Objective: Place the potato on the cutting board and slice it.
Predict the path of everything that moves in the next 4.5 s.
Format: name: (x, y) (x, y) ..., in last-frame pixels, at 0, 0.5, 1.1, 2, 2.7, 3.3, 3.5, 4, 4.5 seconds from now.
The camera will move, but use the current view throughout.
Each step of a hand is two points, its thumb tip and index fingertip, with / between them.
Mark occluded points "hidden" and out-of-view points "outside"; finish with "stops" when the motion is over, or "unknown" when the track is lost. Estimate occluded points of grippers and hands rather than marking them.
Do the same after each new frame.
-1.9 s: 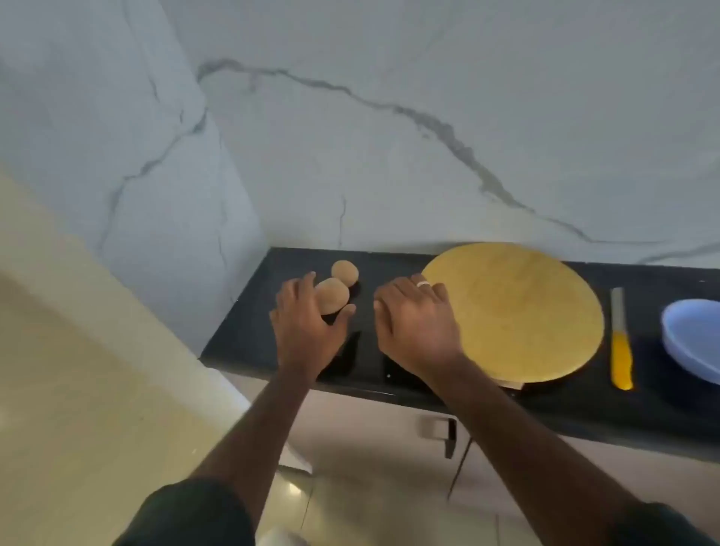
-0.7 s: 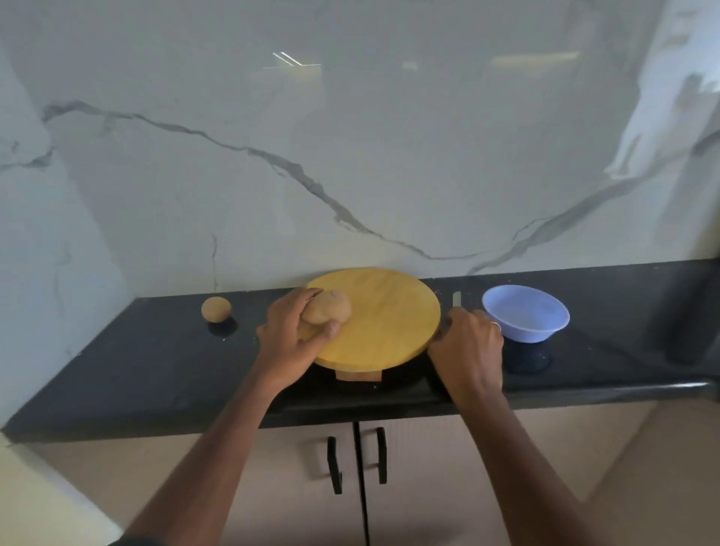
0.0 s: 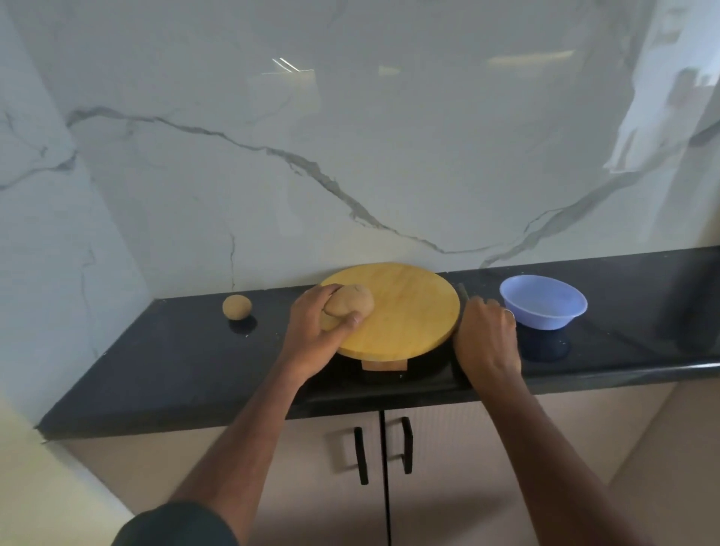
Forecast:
large brown potato: (349, 304) (333, 304) (369, 300) (367, 293) stops
yellow-handled knife: (464, 297) (466, 278) (464, 282) (399, 271) (390, 275) (377, 271) (379, 273) (382, 282) (386, 292)
left hand: (361, 315)/(347, 291) (342, 305)/(331, 294) (389, 312)/(369, 288) (379, 303)/(373, 270) (381, 302)/(370, 267) stops
right hand: (472, 317)/(472, 313) (476, 291)/(472, 288) (474, 296)/(464, 287) (410, 283)/(411, 261) (402, 287)/(400, 258) (395, 294)/(386, 265) (394, 298)/(386, 267) (398, 309)/(389, 274) (398, 317)/(390, 285)

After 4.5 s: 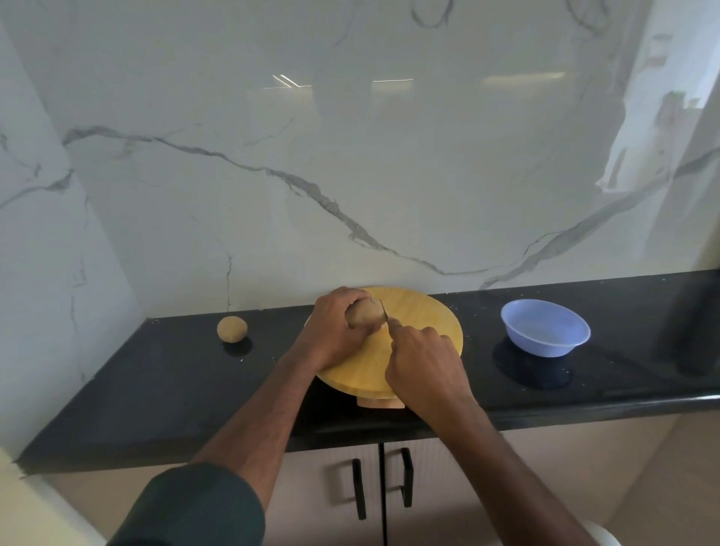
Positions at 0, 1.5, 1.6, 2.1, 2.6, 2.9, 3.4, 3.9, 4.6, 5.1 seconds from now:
yellow-handled knife: (387, 319) (379, 299) (377, 297) (374, 291) (381, 317) (383, 324) (395, 320) (380, 298) (377, 300) (387, 299)
left hand: (381, 323)/(372, 295) (372, 317)/(364, 287) (372, 317)/(365, 288) (370, 315)/(367, 287) (380, 315)/(370, 288) (373, 314)/(366, 289) (369, 307)/(357, 284) (368, 314)/(360, 284) (370, 314)/(369, 277) (370, 315)/(369, 289)
right hand: (399, 343)/(390, 310) (394, 321)/(385, 289) (393, 321)/(385, 289) (390, 315)/(381, 282) (395, 334)/(385, 306) (396, 349)/(386, 333) (411, 338)/(400, 316) (391, 319)/(384, 291) (390, 317)/(383, 288) (399, 318)/(393, 290)

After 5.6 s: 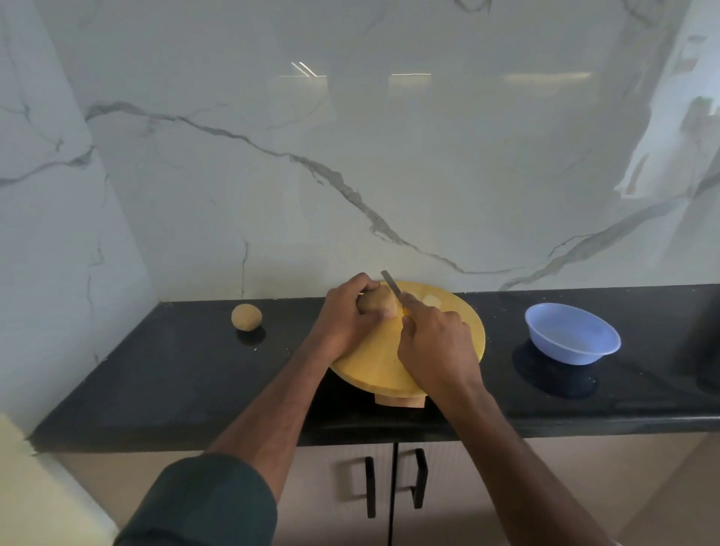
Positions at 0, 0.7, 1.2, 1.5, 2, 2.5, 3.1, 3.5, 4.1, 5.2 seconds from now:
yellow-handled knife: (397, 293) (396, 291) (394, 290) (397, 304) (397, 319) (400, 317) (393, 308) (399, 314) (402, 309) (414, 303)
left hand: (389, 313)/(381, 291) (388, 312)/(385, 290) (389, 312)/(387, 291) (388, 310)/(384, 293) (385, 305)/(378, 290) (388, 308)/(379, 281) (388, 311)/(382, 283) (382, 307)/(377, 281) (383, 309)/(377, 274) (386, 306)/(373, 274)
right hand: (409, 314)/(402, 284) (407, 311)/(401, 283) (408, 314)/(401, 282) (409, 326)/(399, 302) (413, 343)/(401, 327) (420, 340)/(403, 318) (407, 325)/(395, 308) (418, 333)/(405, 319) (418, 329)/(403, 310) (427, 324)/(416, 307)

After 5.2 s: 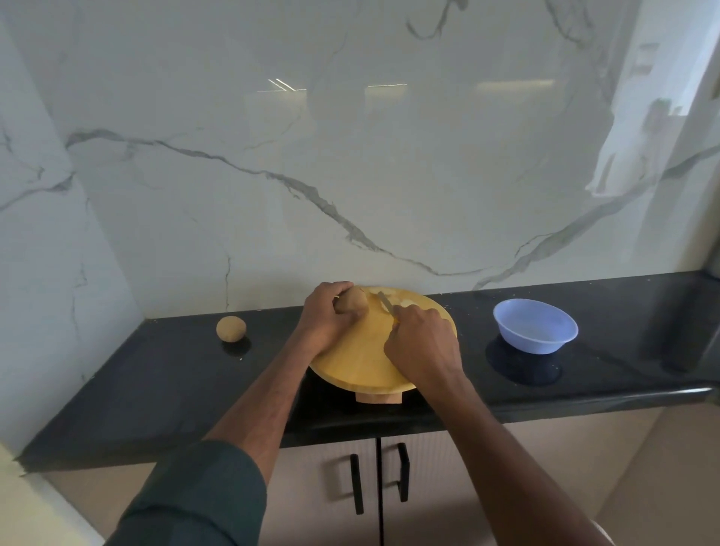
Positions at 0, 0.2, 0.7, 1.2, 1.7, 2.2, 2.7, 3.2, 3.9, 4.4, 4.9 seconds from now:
yellow-handled knife: (389, 306) (382, 298) (368, 294) (363, 289) (365, 292) (363, 293) (367, 314) (369, 316) (368, 313) (375, 310) (371, 307)
left hand: (364, 311)/(351, 281) (362, 310)/(350, 283) (361, 309)/(350, 284) (361, 310)/(353, 284) (362, 313)/(359, 291) (359, 313)/(361, 292) (364, 309)/(356, 284) (359, 301)/(348, 281) (361, 309)/(355, 286) (364, 305)/(355, 284) (357, 310)/(348, 282)
right hand: (401, 325)/(392, 310) (393, 315)/(386, 292) (380, 314)/(373, 288) (378, 311)/(369, 284) (380, 319)/(374, 289) (375, 314)/(367, 310) (377, 330)/(373, 327) (384, 333)/(372, 321) (379, 327)/(369, 315) (389, 329)/(376, 307) (389, 325)/(376, 306)

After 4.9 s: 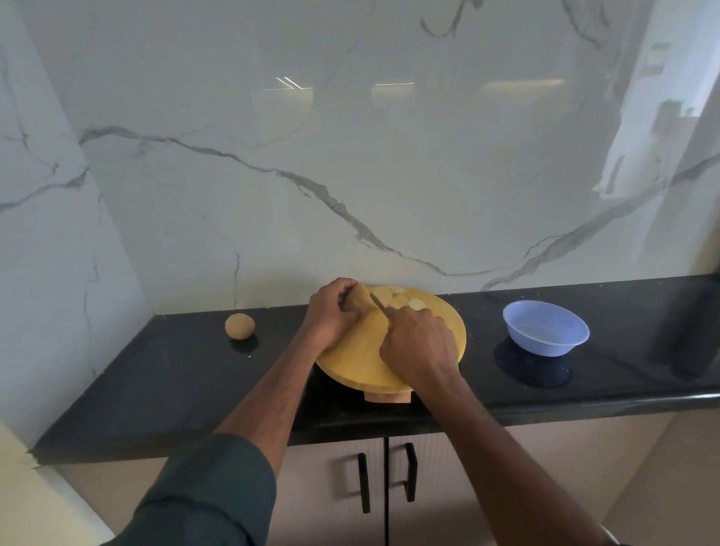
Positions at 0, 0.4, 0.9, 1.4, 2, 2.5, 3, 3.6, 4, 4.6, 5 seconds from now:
yellow-handled knife: (380, 306) (383, 301) (376, 291) (371, 290) (370, 287) (371, 293) (373, 303) (382, 312) (388, 304) (379, 287) (376, 291)
right hand: (398, 325)/(385, 305) (402, 324)/(389, 304) (391, 314)/(384, 287) (386, 311)/(376, 284) (383, 308)/(373, 288) (384, 313)/(375, 289) (384, 318)/(374, 308) (401, 331)/(386, 319) (404, 323)/(391, 305) (389, 308)/(383, 285) (389, 312)/(382, 285)

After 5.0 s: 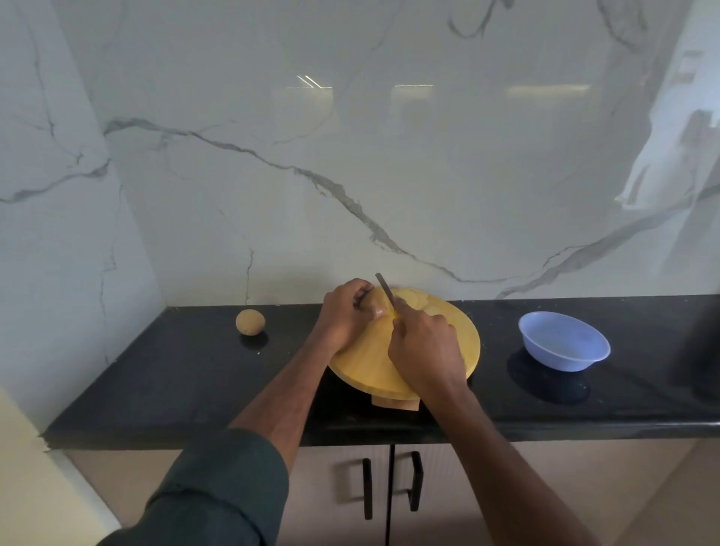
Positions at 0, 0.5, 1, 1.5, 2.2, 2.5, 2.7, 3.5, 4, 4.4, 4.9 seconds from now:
yellow-handled knife: (389, 294) (386, 294) (383, 292) (387, 305) (400, 296) (389, 302) (394, 301) (395, 297) (408, 298) stops
left hand: (380, 311)/(374, 291) (382, 309)/(375, 289) (380, 304)/(380, 296) (383, 308)/(378, 292) (383, 311)/(372, 289) (383, 308)/(375, 290) (380, 309)/(373, 290) (380, 309)/(370, 287) (382, 310)/(370, 286) (379, 311)/(381, 273) (376, 312)/(417, 284)
right hand: (401, 316)/(396, 288) (402, 320)/(394, 293) (399, 316)/(390, 288) (399, 327)/(389, 307) (414, 321)/(405, 310) (404, 321)/(393, 300) (409, 323)/(400, 302) (411, 323)/(402, 302) (419, 321)/(414, 300) (418, 323)/(416, 323) (417, 319)/(414, 319)

